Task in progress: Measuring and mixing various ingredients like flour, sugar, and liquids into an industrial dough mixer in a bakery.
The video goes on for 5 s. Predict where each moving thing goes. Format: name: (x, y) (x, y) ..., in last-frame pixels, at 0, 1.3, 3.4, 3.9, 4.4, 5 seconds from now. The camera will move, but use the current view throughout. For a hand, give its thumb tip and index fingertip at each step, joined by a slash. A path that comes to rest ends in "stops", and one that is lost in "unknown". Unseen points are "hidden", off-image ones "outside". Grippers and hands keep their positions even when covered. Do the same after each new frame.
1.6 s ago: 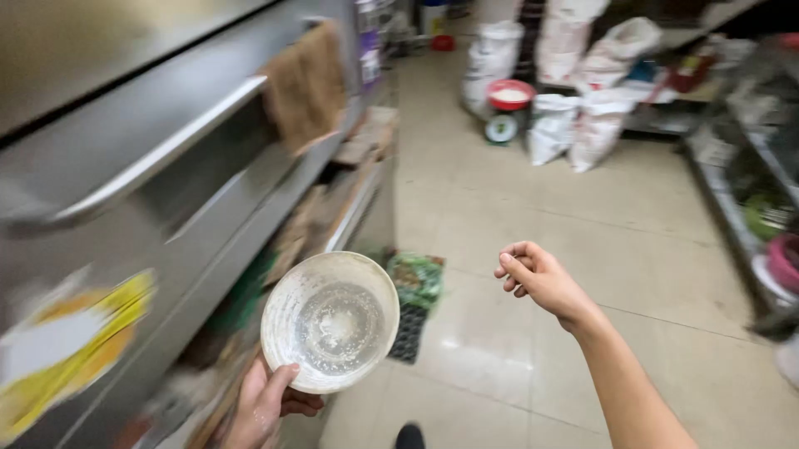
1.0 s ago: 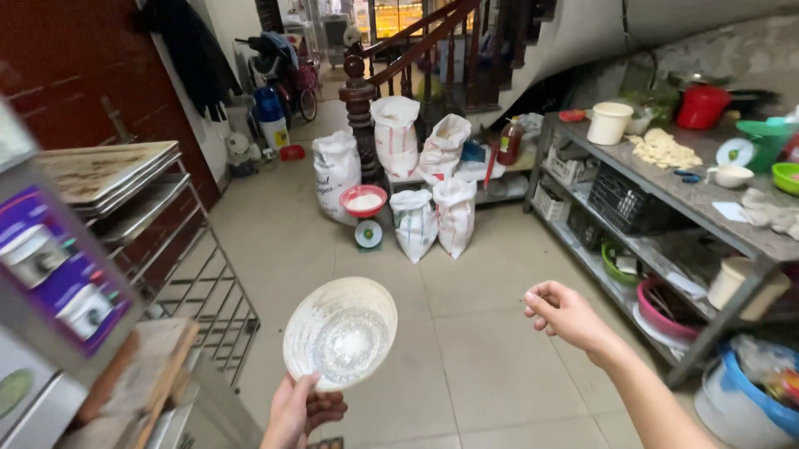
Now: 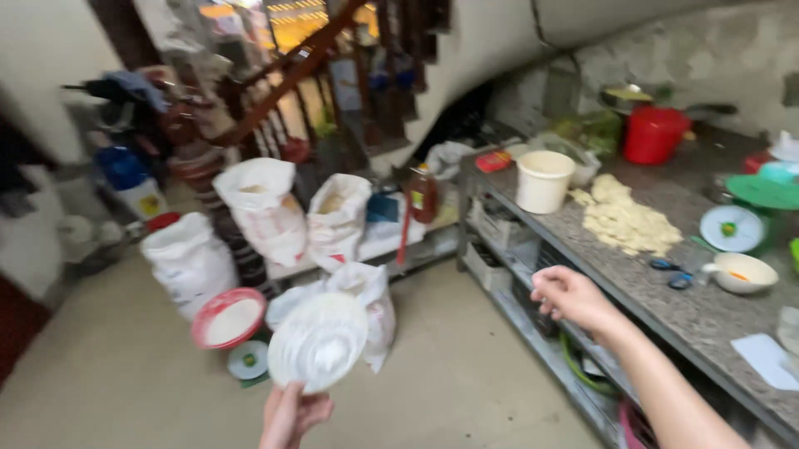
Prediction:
translucent white plastic bowl: (318, 342) (709, 172) hidden hidden hidden hidden
left hand: (299, 385)/(306, 377) (675, 171)/(664, 176) unknown
right hand: (541, 286)/(535, 284) (783, 247)/(798, 245) (303, 204)/(299, 207) (190, 197)/(191, 201) (185, 193)/(192, 196) (204, 222)/(212, 227)

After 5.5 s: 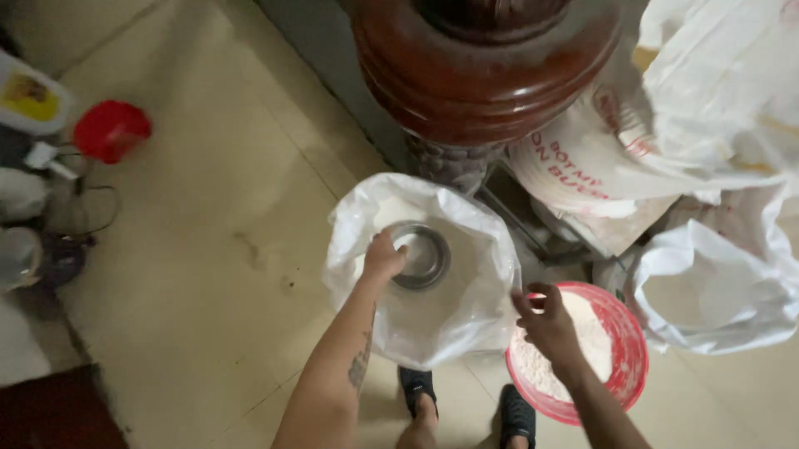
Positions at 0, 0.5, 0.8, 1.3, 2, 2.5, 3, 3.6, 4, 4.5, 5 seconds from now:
steel scooping bowl: (416, 256) (436, 270) (438, 239) (452, 302) (391, 259) (416, 324) (620, 416) (592, 385) (593, 386) (595, 386) (587, 386)
left hand: (404, 246)/(390, 230) (422, 255)/(426, 250) (420, 245)/(433, 223) (434, 305)/(440, 291) (364, 254)/(363, 239) (370, 339)/(374, 329) (555, 418)/(551, 391) (538, 392)/(527, 381) (543, 386)/(525, 362) (549, 377)/(528, 362) (538, 381)/(519, 365)
right hand: (513, 292)/(534, 288) (503, 314)/(519, 307) (509, 312)/(524, 304) (500, 308)/(516, 304) (536, 301)/(558, 288) (731, 410)/(721, 397) outside outside outside outside outside

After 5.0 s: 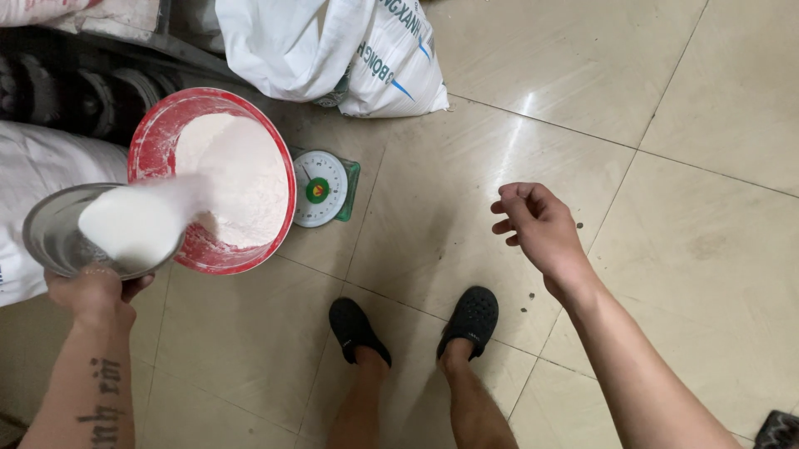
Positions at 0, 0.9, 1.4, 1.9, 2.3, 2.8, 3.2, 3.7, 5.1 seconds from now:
steel scooping bowl: (104, 232) (108, 238) (105, 242) (117, 248) outside outside hidden hidden hidden
left hand: (92, 258)/(60, 253) (102, 260)/(58, 248) (93, 263)/(63, 257) (119, 291)/(122, 283) (11, 320)/(22, 307) outside outside unknown
right hand: (509, 197)/(499, 197) (489, 192)/(480, 190) (481, 191)/(472, 191) (470, 200)/(459, 196) (350, 197)/(352, 191) (231, 128)/(264, 138) outside unknown

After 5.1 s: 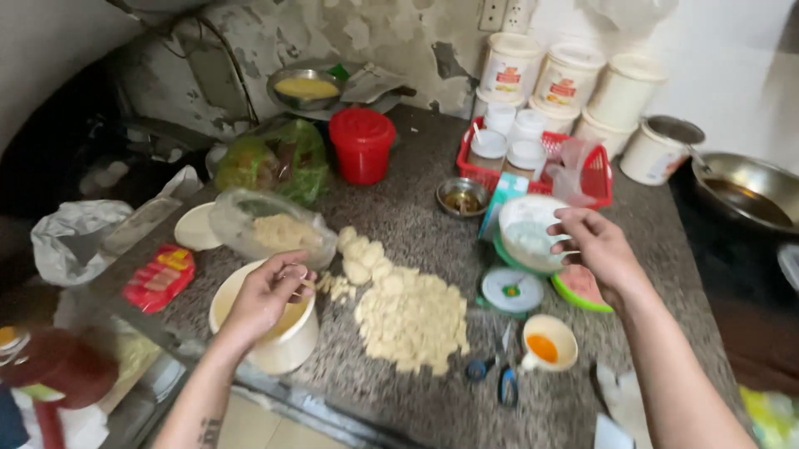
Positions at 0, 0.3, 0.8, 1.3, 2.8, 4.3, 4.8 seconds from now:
white-rimmed clear jar of white granules: (487, 150) (487, 150) (491, 157) (488, 152) (387, 196) stops
jar with yellow label: (524, 158) (524, 158) (530, 167) (542, 173) (430, 228) (430, 228) (432, 221)
tall white lidded bottle: (528, 126) (528, 126) (528, 126) (528, 126) (528, 126) (461, 114) (341, 157)
left hand: (299, 274)/(307, 254) (368, 186)/(374, 175) (481, 157)/(472, 153) (481, 151)/(477, 157) (473, 136)/(476, 134) (473, 107)/(477, 62) (360, 151)/(338, 115)
right hand: (567, 219)/(559, 218) (540, 163)/(541, 169) (540, 169)/(554, 172) (557, 174)/(566, 179) (516, 161)/(515, 162) (469, 136)/(485, 72) (442, 204)/(449, 192)

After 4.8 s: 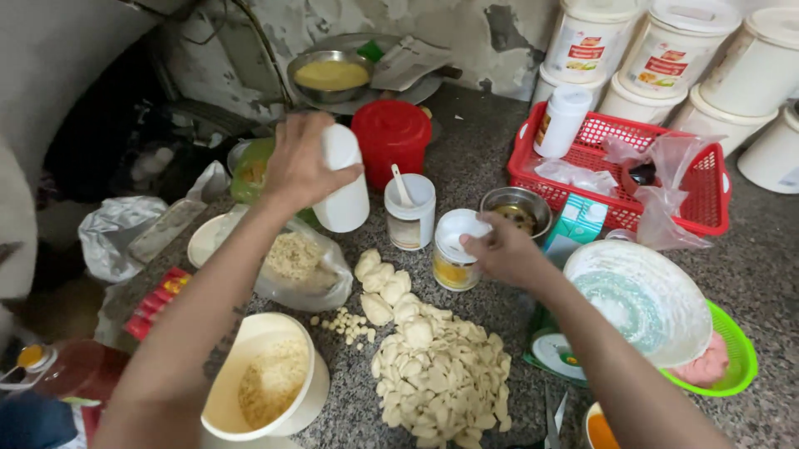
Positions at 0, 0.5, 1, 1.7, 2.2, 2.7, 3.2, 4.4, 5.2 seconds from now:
white-rimmed clear jar of white granules: (409, 212) (409, 212) (402, 211) (454, 442) outside outside outside outside outside
tall white lidded bottle: (338, 178) (339, 218) (329, 206) stops
white plastic spoon: (401, 186) (401, 186) (401, 186) (401, 186) outside (454, 443) (449, 396) (546, 235) (590, 356)
left hand: (359, 172)/(331, 125) (363, 186)/(344, 171) (390, 209)/(385, 222) outside/(392, 429) outside outside outside (581, 290)/(584, 278) outside
right hand: (468, 242)/(480, 220) (471, 247)/(484, 239) (471, 270)/(473, 249) outside/(475, 389) outside outside outside/(561, 425) outside outside

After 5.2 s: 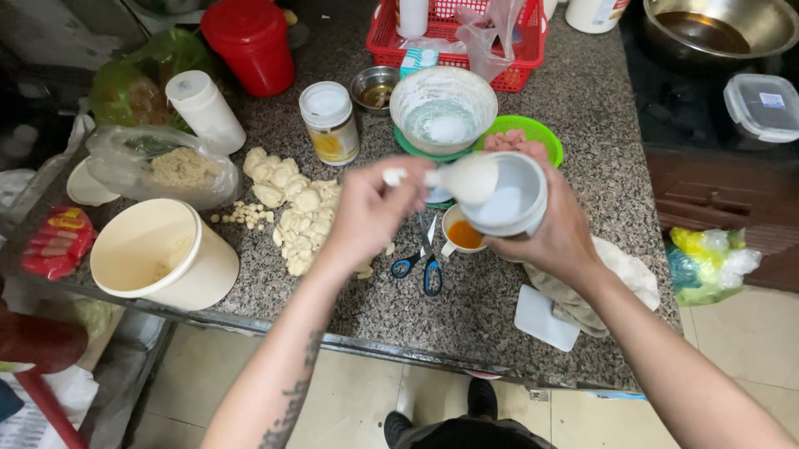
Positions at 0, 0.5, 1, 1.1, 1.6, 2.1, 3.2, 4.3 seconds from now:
white-rimmed clear jar of white granules: (504, 198) (489, 211) (518, 190) (524, 191) (514, 202) (445, 233) (266, 155) (404, 31)
white plastic spoon: (449, 178) (466, 205) (432, 128) (415, 102) (395, 88) (322, 168) (228, 160) hidden
left hand: (413, 175)/(431, 166) (432, 207)/(445, 195) (378, 139)/(389, 127) (377, 110)/(384, 100) (383, 112)/(390, 94) (256, 181)/(274, 170) (222, 162)/(233, 172) (394, 31)/(389, 36)
right hand: (479, 234)/(527, 156) (473, 256)/(511, 166) (494, 221)/(546, 140) (500, 222)/(551, 143) (492, 231)/(540, 154) (433, 269)/(464, 184) (339, 157)/(329, 94) (458, 55)/(459, 40)

